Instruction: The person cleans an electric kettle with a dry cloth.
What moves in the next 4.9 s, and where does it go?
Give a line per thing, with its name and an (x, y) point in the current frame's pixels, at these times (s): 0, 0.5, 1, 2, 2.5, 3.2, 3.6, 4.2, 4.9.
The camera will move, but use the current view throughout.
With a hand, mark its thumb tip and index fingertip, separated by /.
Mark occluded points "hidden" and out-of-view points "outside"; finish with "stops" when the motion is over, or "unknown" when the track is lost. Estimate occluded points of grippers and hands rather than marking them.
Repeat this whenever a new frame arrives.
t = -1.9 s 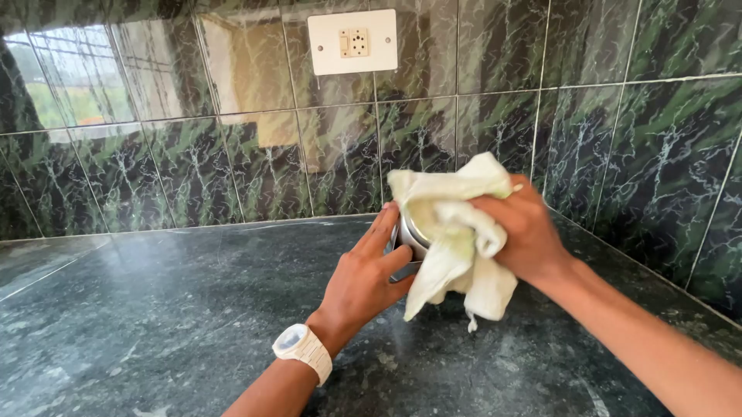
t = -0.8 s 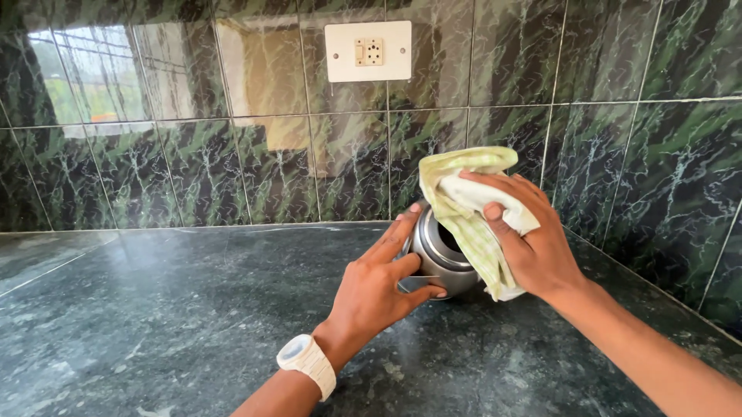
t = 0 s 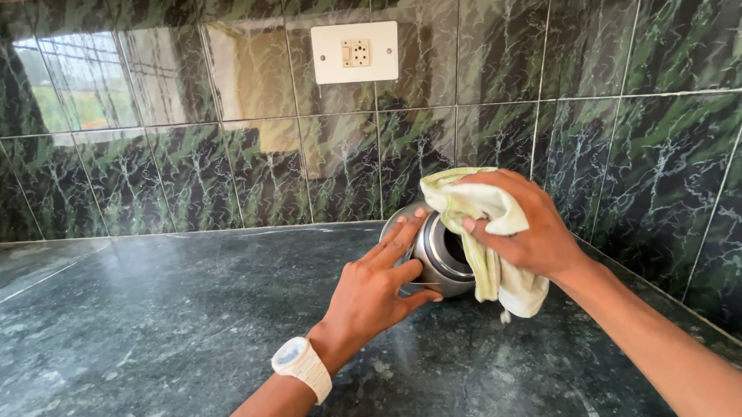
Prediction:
stainless steel electric kettle: (435, 253) (432, 255) (433, 254) (422, 280) (457, 252) (433, 250) (435, 255) (448, 261) (431, 275)
white and pale green cloth: (487, 232) (490, 242) (485, 241) (445, 245) (432, 245) (483, 245) (438, 254) (513, 223) (513, 243)
left hand: (436, 298)/(408, 280) (431, 300)/(406, 281) (431, 300)/(408, 279) (424, 303)/(416, 271) (422, 293)/(419, 268) (422, 302)/(397, 286) (426, 301)/(417, 274) (435, 291)/(402, 275) (399, 235)/(390, 226)
right hand: (465, 224)/(460, 186) (455, 239)/(454, 194) (459, 235)/(453, 191) (433, 287)/(417, 238) (420, 287)/(410, 236) (477, 226)/(471, 205) (426, 289)/(411, 248) (519, 198)/(515, 174) (499, 221)/(509, 203)

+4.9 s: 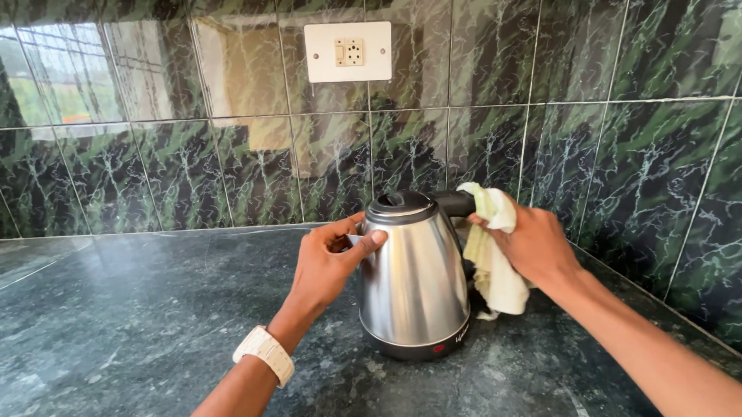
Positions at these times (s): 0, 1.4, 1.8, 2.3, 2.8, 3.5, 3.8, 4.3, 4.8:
stainless steel electric kettle: (414, 276) (389, 274) (383, 284) (384, 287) (393, 294) (387, 304) (384, 284) (373, 299) (376, 296)
white and pale green cloth: (494, 243) (397, 306) (421, 308) (415, 297) (440, 268) (424, 246) (407, 251) (423, 267) (427, 326)
left hand: (381, 236)/(372, 227) (355, 222)/(362, 201) (347, 231)/(357, 209) (338, 227)/(364, 213) (341, 233)/(369, 224) (338, 227)/(360, 252) (334, 222)/(363, 218) (324, 229)/(356, 224) (324, 229)/(352, 236)
right hand: (480, 222)/(490, 204) (392, 356)/(362, 304) (396, 305)/(404, 265) (394, 335)/(384, 283) (414, 273)/(409, 234) (409, 260)/(406, 221) (420, 275)/(402, 241) (427, 269)/(424, 233) (421, 325)/(409, 304)

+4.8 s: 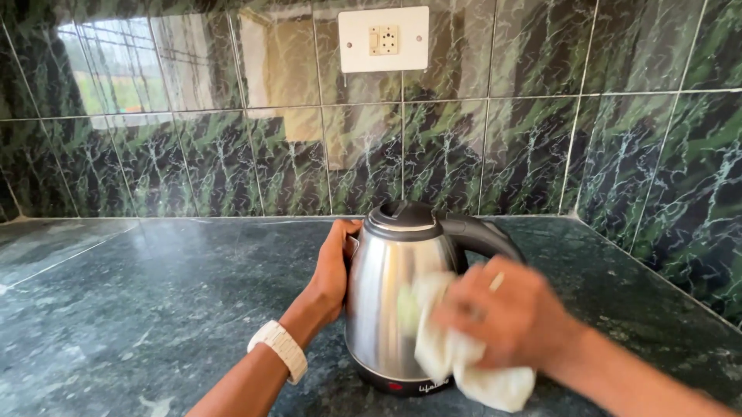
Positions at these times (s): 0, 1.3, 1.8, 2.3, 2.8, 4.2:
stainless steel electric kettle: (403, 299) (386, 289) (411, 299) (411, 301) (423, 301) (424, 288)
white and pale green cloth: (458, 342) (475, 347) (460, 348) (467, 304) (458, 334) (436, 345)
left hand: (352, 225)/(381, 234) (329, 211)/(347, 243) (363, 226)/(396, 222) (364, 228)/(395, 217) (375, 232)/(412, 204) (393, 234)/(409, 196)
right hand: (451, 339)/(438, 316) (465, 308)/(466, 299) (440, 333)/(407, 321) (459, 260)/(436, 240) (427, 351)/(396, 338) (416, 375)/(384, 370)

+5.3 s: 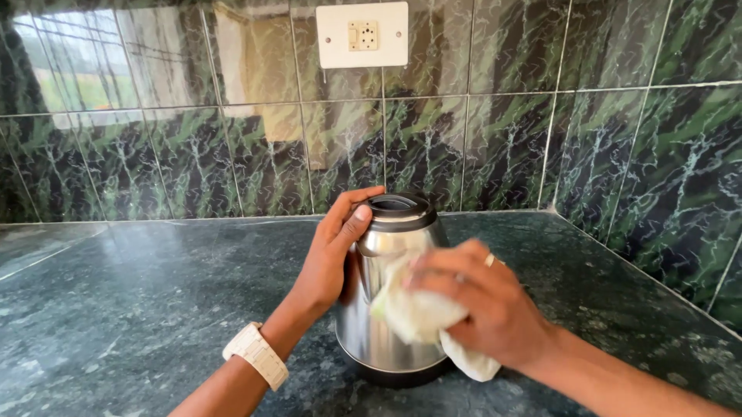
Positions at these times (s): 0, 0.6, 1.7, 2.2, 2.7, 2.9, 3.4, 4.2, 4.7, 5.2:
stainless steel electric kettle: (392, 292) (400, 284) (394, 304) (398, 305) (393, 299) (390, 310) (394, 303) (398, 312) (380, 269) (400, 282)
white and pale green cloth: (427, 310) (417, 335) (470, 270) (481, 262) (425, 346) (434, 318) (452, 294) (452, 267) (375, 329) (435, 264)
left hand: (366, 207)/(383, 193) (377, 212)/(390, 194) (383, 215)/(385, 196) (388, 218)/(389, 191) (381, 217)/(392, 198) (390, 222)/(398, 201) (409, 225)/(402, 197) (407, 232)/(399, 203) (327, 195)/(327, 194) (344, 202)/(345, 229)
right hand: (427, 311)/(409, 287) (409, 373)/(376, 369) (458, 226)/(458, 228) (478, 204)/(474, 205) (411, 380)/(379, 376) (419, 331)/(411, 319) (456, 301)/(446, 280) (442, 270)/(442, 240) (374, 361)/(345, 340) (433, 254)/(432, 209)

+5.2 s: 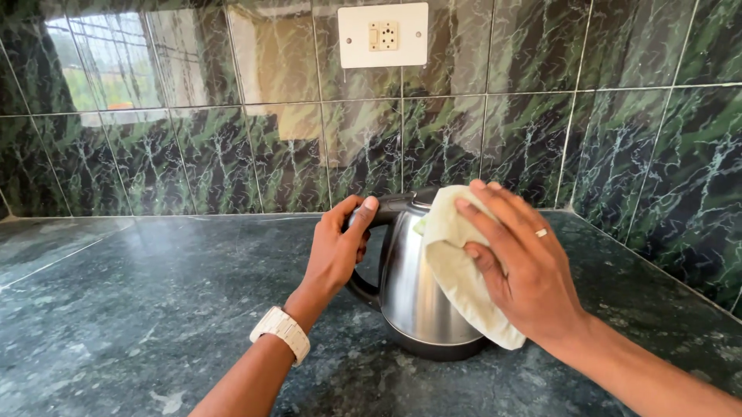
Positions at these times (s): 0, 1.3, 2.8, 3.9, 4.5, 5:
stainless steel electric kettle: (427, 278) (441, 269) (448, 275) (448, 270) (429, 258) (427, 261)
white and pale green cloth: (464, 261) (439, 286) (462, 248) (433, 313) (457, 297) (451, 258)
left hand: (372, 199)/(372, 226) (382, 205)/(380, 235) (404, 217)/(383, 257) (404, 226)/(385, 260) (385, 248)/(381, 203) (395, 255)/(390, 192)
right hand: (461, 251)/(461, 206) (437, 348)/(398, 312) (464, 270)/(441, 222) (441, 365)/(424, 342) (464, 341)/(443, 318) (458, 280)/(439, 223)

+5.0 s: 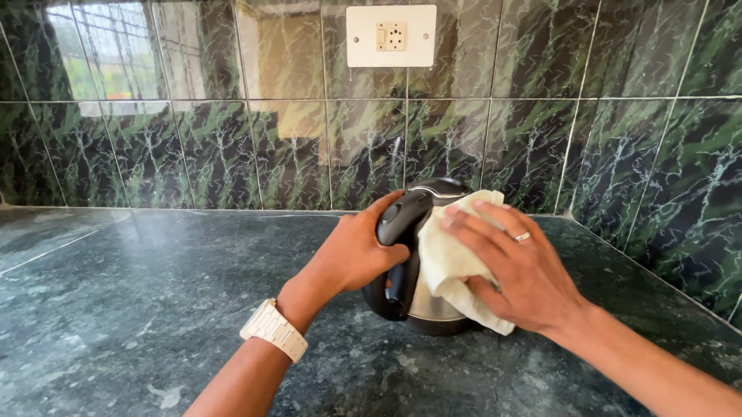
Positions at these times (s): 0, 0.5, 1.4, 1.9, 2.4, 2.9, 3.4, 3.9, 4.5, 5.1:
stainless steel electric kettle: (434, 259) (433, 256) (433, 264) (427, 268) (448, 267) (437, 273) (434, 273) (429, 264) (427, 267) (432, 270)
white and pale green cloth: (458, 257) (446, 285) (452, 300) (458, 287) (406, 305) (481, 263) (473, 251) (437, 315) (440, 311) (493, 257)
left hand: (401, 252)/(397, 188) (401, 255)/(400, 189) (371, 247)/(392, 213) (359, 247)/(385, 216) (374, 246)/(391, 222) (376, 244)/(395, 220) (371, 241)/(392, 217) (356, 246)/(384, 208) (360, 239)/(378, 217) (366, 235)/(375, 215)
right hand: (464, 279)/(447, 221) (451, 345)/(416, 307) (467, 355)/(441, 334) (450, 320)/(428, 281) (412, 352)/(375, 309) (481, 258)/(492, 200) (453, 281)/(454, 223) (456, 354)/(403, 346) (460, 347)/(412, 324) (483, 246)/(492, 194)

